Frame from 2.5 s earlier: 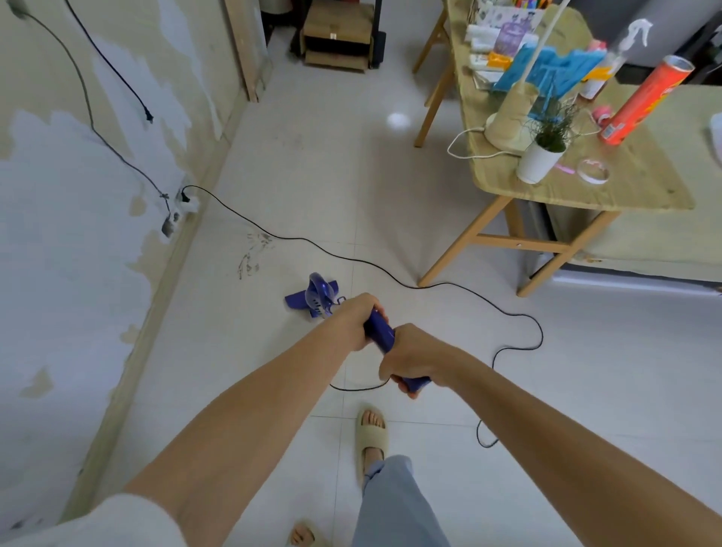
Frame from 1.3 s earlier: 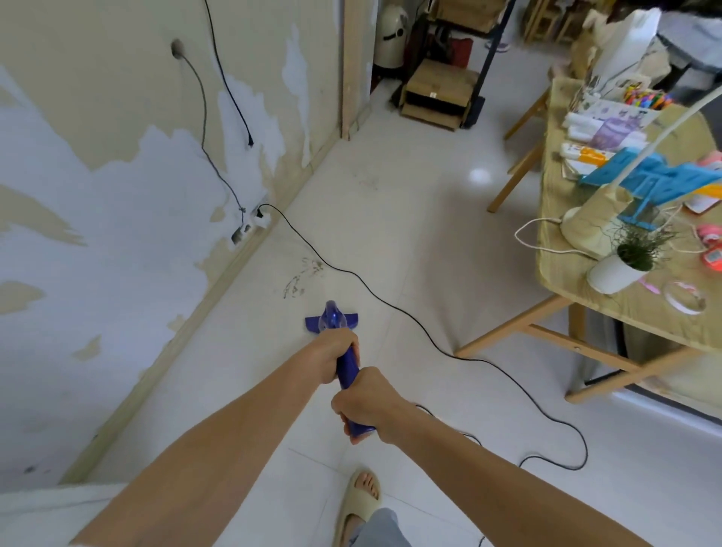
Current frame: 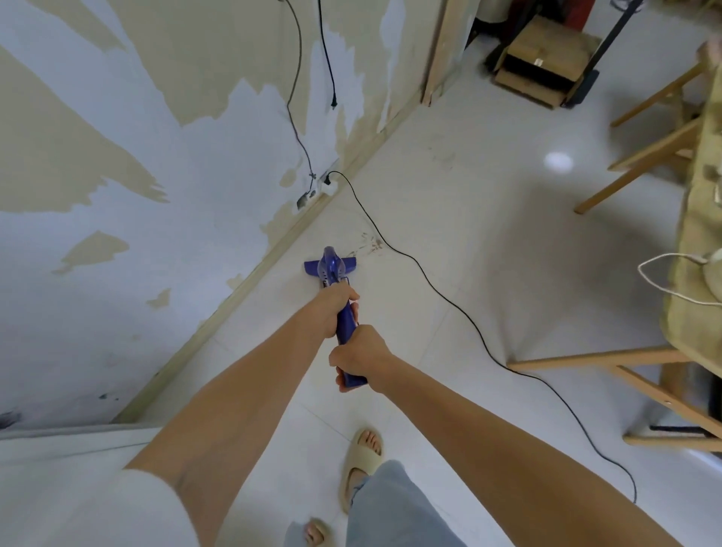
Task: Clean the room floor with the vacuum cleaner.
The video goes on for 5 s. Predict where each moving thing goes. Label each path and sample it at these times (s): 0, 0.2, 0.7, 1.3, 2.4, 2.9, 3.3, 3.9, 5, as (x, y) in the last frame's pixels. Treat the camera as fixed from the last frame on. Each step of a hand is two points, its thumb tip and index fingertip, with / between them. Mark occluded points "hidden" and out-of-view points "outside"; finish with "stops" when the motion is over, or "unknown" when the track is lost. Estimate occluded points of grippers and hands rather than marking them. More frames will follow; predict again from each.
blue corded stick vacuum cleaner: (333, 273) (338, 253) (337, 231) (302, 192) (302, 255) (303, 286) (301, 229) (300, 213) (261, 251)
left hand: (360, 302)/(355, 302) (358, 284)/(360, 282) (345, 272)/(344, 270) (308, 240)/(305, 236) (340, 289)/(341, 285) (347, 318)/(349, 316) (325, 280)/(322, 277) (321, 257)/(320, 257) (347, 254)/(319, 225)
right hand: (336, 363)/(339, 350) (347, 336)/(345, 324) (326, 317)/(326, 306) (271, 270)/(281, 261) (323, 330)/(327, 317) (330, 370)/(333, 357) (291, 324)/(303, 312) (301, 296)/(305, 285) (377, 270)/(371, 268)

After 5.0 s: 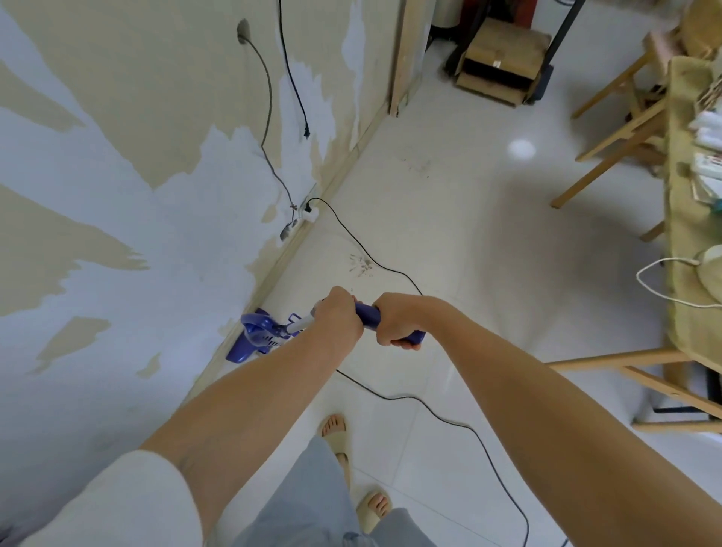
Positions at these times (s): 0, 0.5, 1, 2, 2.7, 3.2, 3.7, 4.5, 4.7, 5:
blue corded stick vacuum cleaner: (267, 332) (302, 363) (308, 389) (367, 292) (350, 233) (377, 309) (383, 287) (347, 185) (344, 184) (352, 211)
right hand: (395, 336)/(388, 334) (439, 366)/(429, 366) (426, 420)/(416, 419) (353, 372)/(357, 360) (355, 306)/(360, 296) (439, 378)/(439, 366) (448, 350)/(446, 341) (391, 246)/(392, 236) (378, 249)/(378, 239) (405, 274)/(401, 267)

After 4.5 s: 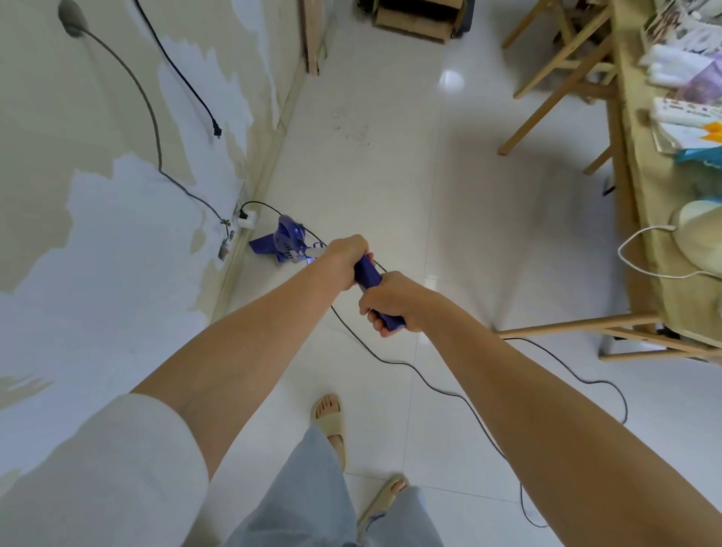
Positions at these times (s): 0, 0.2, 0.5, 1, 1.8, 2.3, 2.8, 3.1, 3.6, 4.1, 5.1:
blue corded stick vacuum cleaner: (292, 241) (286, 239) (308, 280) (374, 356) (302, 238) (342, 295) (423, 391) (419, 365) (348, 253) (361, 255) (386, 261)
left hand: (364, 259)/(368, 258) (347, 264)/(351, 263) (376, 292)/(382, 292) (431, 348)/(434, 351) (352, 270)/(355, 269) (403, 310)/(408, 309) (472, 393)/(477, 389) (454, 377)/(461, 373) (384, 288)/(383, 286) (405, 302)/(405, 295) (408, 311)/(411, 310)
right hand: (368, 313)/(367, 303) (352, 317)/(349, 306) (395, 350)/(387, 343) (464, 415)/(461, 412) (359, 322)/(356, 309) (426, 369)/(419, 357) (495, 483)/(504, 475) (466, 461)/(472, 449) (370, 342)/(374, 324) (392, 354)/(395, 337) (406, 371)/(403, 355)

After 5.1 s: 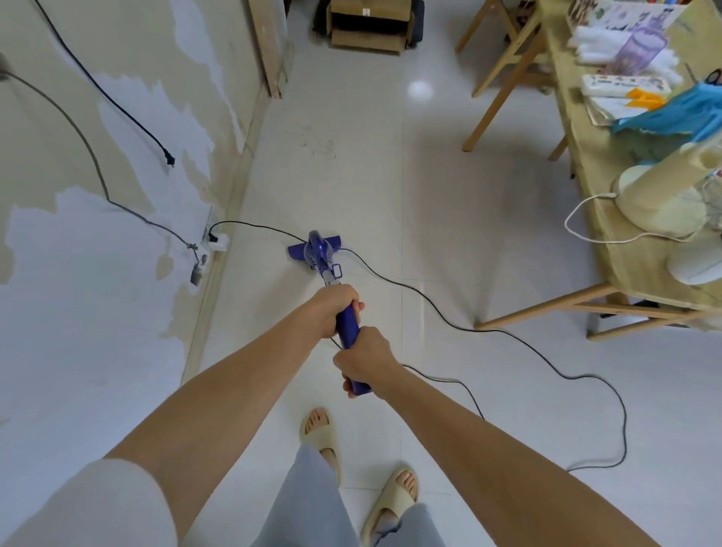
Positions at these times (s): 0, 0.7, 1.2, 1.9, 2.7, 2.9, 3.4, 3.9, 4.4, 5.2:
blue corded stick vacuum cleaner: (320, 256) (293, 253) (315, 353) (253, 281) (390, 361) (373, 332) (338, 271) (351, 176) (400, 163) (408, 176)
left hand: (353, 304)/(355, 303) (337, 283)/(339, 278) (373, 348)/(376, 346) (314, 305)/(316, 303) (442, 389)/(443, 383) (423, 368)/(422, 365) (416, 289)/(415, 287) (412, 228)/(411, 225) (444, 217)/(445, 212) (438, 216)/(444, 212)
right hand: (346, 362)/(347, 347) (350, 337)/(345, 325) (404, 423)/(397, 417) (325, 357)/(321, 343) (439, 469)/(437, 438) (409, 449)/(411, 421) (403, 352)/(404, 334) (398, 284)/(397, 268) (434, 255)/(434, 245) (436, 252)/(437, 246)

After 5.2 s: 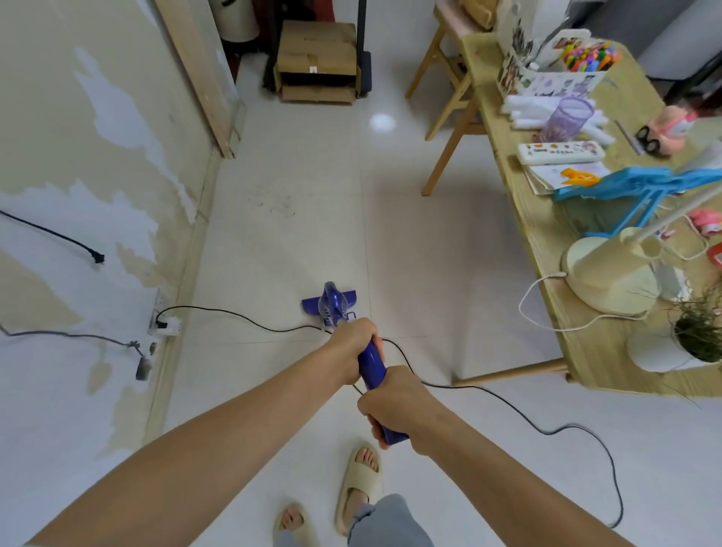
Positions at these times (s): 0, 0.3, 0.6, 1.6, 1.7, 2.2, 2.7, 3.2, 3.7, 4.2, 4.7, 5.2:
blue corded stick vacuum cleaner: (334, 308) (328, 272) (328, 252) (312, 217) (300, 197) (272, 133) (271, 144) (278, 205) (295, 223) (263, 164) (244, 131) (243, 157)
left hand: (375, 342)/(378, 342) (375, 315)/(376, 313) (355, 303)/(354, 301) (343, 248)/(342, 242) (331, 235)/(328, 228) (287, 180)/(283, 175) (296, 179)/(295, 191) (304, 238)/(303, 236) (335, 241)/(334, 240) (294, 204)/(294, 205) (271, 174)/(270, 173) (272, 196)/(275, 196)
right hand: (367, 408)/(369, 395) (374, 375)/(373, 365) (345, 357)/(349, 344) (316, 285)/(324, 274) (302, 268)/(311, 260) (256, 205)/(262, 200) (260, 218)/(267, 211) (272, 275)/(276, 269) (333, 284)/(334, 275) (284, 237)/(287, 231) (258, 201)/(262, 196) (269, 221)/(265, 212)

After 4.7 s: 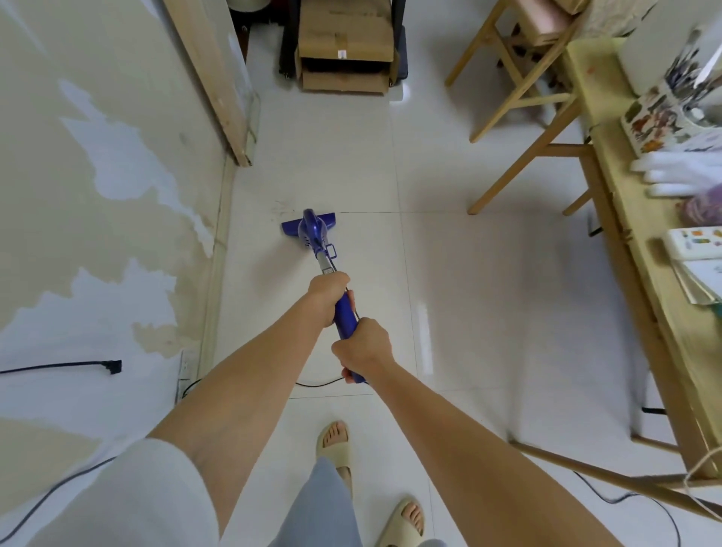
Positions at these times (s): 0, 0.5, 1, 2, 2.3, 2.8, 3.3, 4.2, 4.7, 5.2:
blue corded stick vacuum cleaner: (315, 233) (324, 292) (389, 464) (332, 450) (331, 481) (283, 454) (175, 375) (172, 286) (175, 241) (188, 211)
left hand: (346, 283)/(347, 284) (356, 327)/(359, 325) (433, 436)/(429, 441) (396, 445)/(391, 444) (393, 465)/(388, 461) (358, 441)/(357, 439) (221, 400)/(210, 405) (244, 316)/(237, 315) (234, 280)/(226, 278) (237, 254)/(237, 255)
right hand: (344, 350)/(347, 338) (377, 414)/(372, 404) outside outside/(433, 530) outside (401, 543)/(393, 521) (189, 511)/(190, 483) (217, 389)/(222, 368) (210, 345)/(214, 329) (210, 313)/(212, 298)

